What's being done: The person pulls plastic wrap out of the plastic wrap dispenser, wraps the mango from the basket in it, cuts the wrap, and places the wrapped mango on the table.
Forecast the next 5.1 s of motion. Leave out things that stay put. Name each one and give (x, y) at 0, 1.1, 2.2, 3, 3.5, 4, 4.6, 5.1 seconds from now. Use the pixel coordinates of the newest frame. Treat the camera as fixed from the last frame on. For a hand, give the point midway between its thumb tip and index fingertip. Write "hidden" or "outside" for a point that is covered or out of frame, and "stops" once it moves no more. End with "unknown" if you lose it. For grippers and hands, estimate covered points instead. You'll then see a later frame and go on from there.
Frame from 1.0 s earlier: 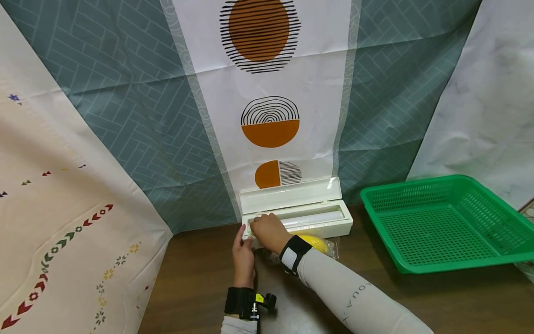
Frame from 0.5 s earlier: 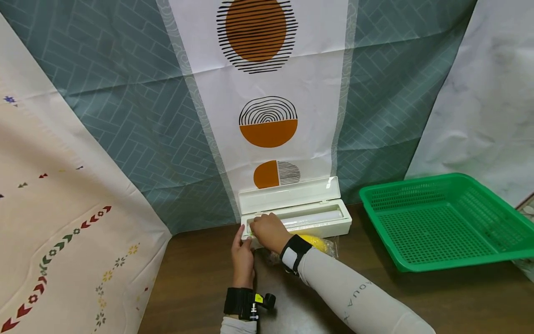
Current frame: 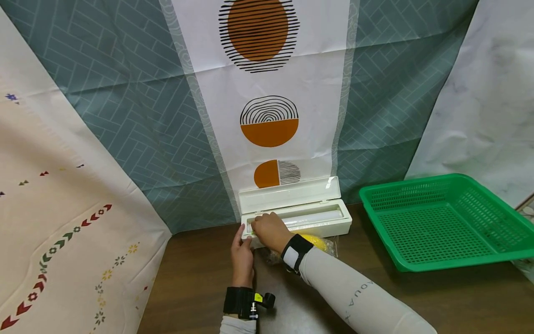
small green slide cutter: (252, 232) (255, 232) (260, 232) (261, 232) (261, 231) (262, 231) stops

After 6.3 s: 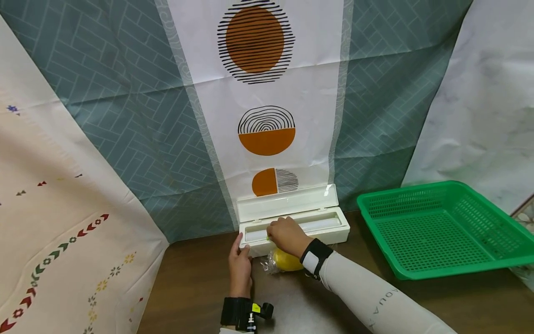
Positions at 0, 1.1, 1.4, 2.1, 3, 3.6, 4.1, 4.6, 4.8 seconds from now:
small green slide cutter: (270, 238) (275, 237) (276, 237) (280, 235) (285, 234) (288, 234) stops
right hand: (267, 238) (272, 237) (274, 237) (278, 236) (282, 235) (286, 235) (289, 235) stops

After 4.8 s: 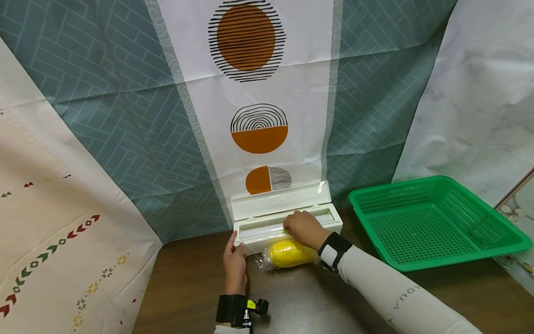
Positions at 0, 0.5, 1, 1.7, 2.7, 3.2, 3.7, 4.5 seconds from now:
small green slide cutter: (286, 231) (288, 230) (290, 230) (299, 228) (306, 227) (309, 227) (311, 226) (316, 225)
right hand: (285, 232) (286, 231) (289, 231) (297, 230) (305, 228) (309, 227) (310, 228) (314, 227)

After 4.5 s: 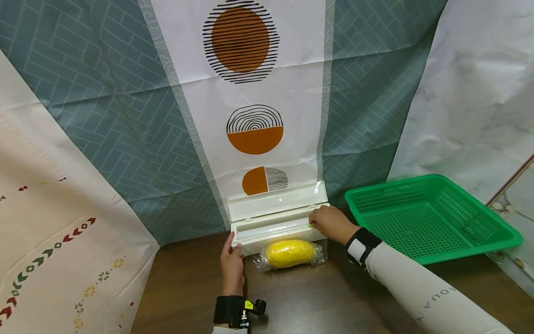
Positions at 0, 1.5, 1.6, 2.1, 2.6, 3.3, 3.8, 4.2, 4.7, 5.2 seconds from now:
small green slide cutter: (313, 225) (323, 222) (324, 222) (326, 222) (327, 221) (329, 221) stops
right hand: (311, 227) (322, 224) (323, 224) (325, 224) (325, 223) (327, 222) (329, 222) (330, 221) stops

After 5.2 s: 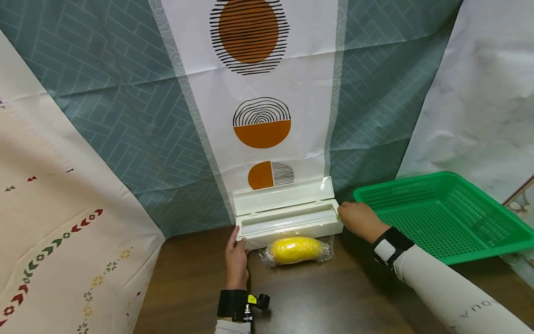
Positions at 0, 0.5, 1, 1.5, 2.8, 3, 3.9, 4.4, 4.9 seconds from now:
yellow mango in plastic wrap: (296, 250) (296, 250) (296, 250) (295, 248) (293, 251) (294, 257) (297, 263) stops
left hand: (237, 232) (233, 233) (243, 235) (263, 244) (273, 250) (274, 254) (267, 256) (288, 261) (289, 263)
right hand: (341, 217) (330, 216) (320, 224) (311, 240) (304, 251) (304, 253) (301, 261) stops

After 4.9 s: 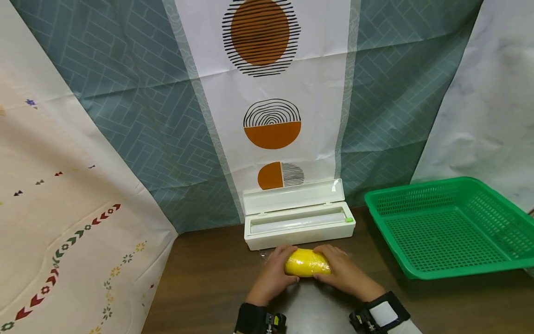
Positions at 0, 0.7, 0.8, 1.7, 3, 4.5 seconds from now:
yellow mango in plastic wrap: (307, 263) (308, 267) (308, 266) (308, 264) (316, 267) (319, 262)
left hand: (296, 265) (297, 265) (296, 263) (297, 263) (306, 267) (297, 252)
right hand: (311, 265) (313, 263) (313, 262) (317, 244) (322, 243) (333, 236)

